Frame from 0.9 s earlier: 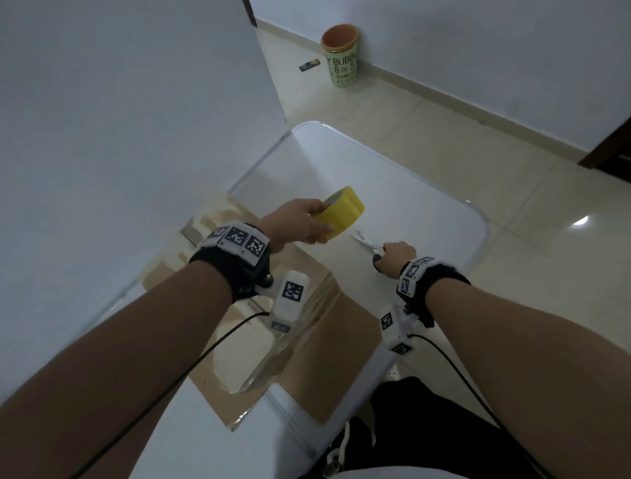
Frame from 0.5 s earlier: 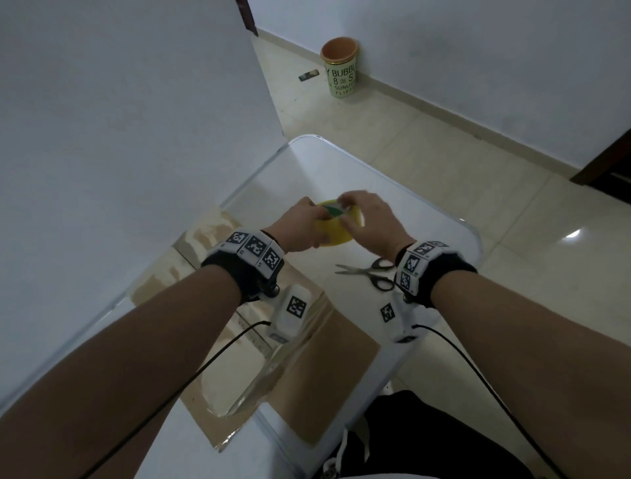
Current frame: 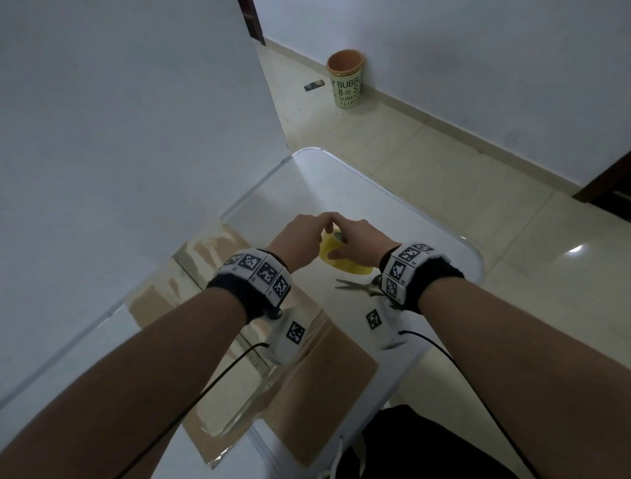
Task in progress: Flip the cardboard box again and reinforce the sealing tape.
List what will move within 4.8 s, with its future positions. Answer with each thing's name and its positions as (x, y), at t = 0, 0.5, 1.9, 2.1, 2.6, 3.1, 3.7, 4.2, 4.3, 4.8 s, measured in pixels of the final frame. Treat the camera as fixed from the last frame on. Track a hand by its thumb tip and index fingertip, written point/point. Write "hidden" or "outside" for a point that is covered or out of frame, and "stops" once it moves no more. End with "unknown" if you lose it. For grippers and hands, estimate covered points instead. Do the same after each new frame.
brown cardboard box: (242, 331) (242, 331) (242, 331) (242, 331) (242, 331) (242, 331) (242, 331) (212, 346) (211, 347) (202, 340)
yellow tape roll: (342, 255) (360, 241) (381, 244) stops
left hand: (315, 237)/(330, 228) (336, 244)/(348, 231) (307, 337)/(288, 333) (308, 337)/(291, 333) (306, 341)/(290, 333) (307, 341)/(290, 333) (283, 330)/(281, 330) (198, 370)/(158, 356) (198, 366)/(156, 358) (161, 382)/(192, 375)
right hand: (330, 254)/(327, 226) (350, 235)/(348, 230) (326, 291)/(320, 294) (331, 298)/(323, 300) (315, 292)/(315, 302) (322, 289)/(317, 288) (294, 285)/(290, 283) (274, 306)/(298, 283) (275, 304)/(297, 281) (270, 306)/(295, 293)

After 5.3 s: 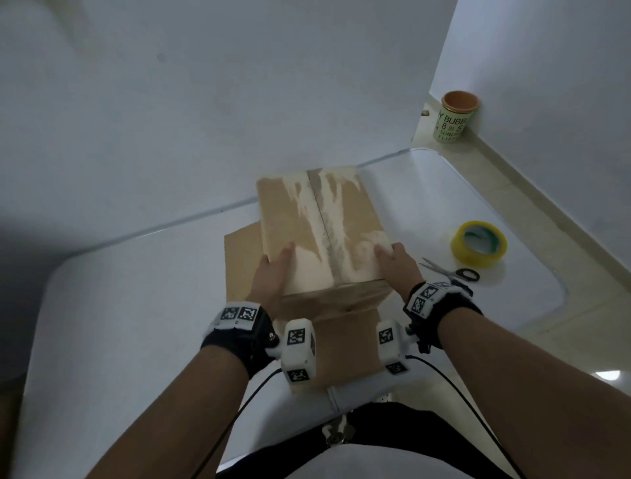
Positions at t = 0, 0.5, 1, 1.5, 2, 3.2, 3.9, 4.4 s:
brown cardboard box: (323, 237) (301, 239) (295, 224) (296, 222) (279, 234) (281, 226) (295, 246) (265, 216)
left hand: (299, 240)/(283, 257) (311, 212)/(289, 181) (311, 261)/(330, 218) (260, 222)/(267, 218) (222, 244)/(233, 262) (220, 250)/(200, 248) (209, 272)/(223, 288) (208, 254)/(216, 254)
right hand: (376, 245)/(386, 252) (365, 262)/(365, 285) (373, 263)/(375, 266) (354, 185)/(364, 172) (347, 187)/(360, 190) (370, 215)/(363, 212) (374, 228)/(372, 239) (331, 205)/(331, 210)

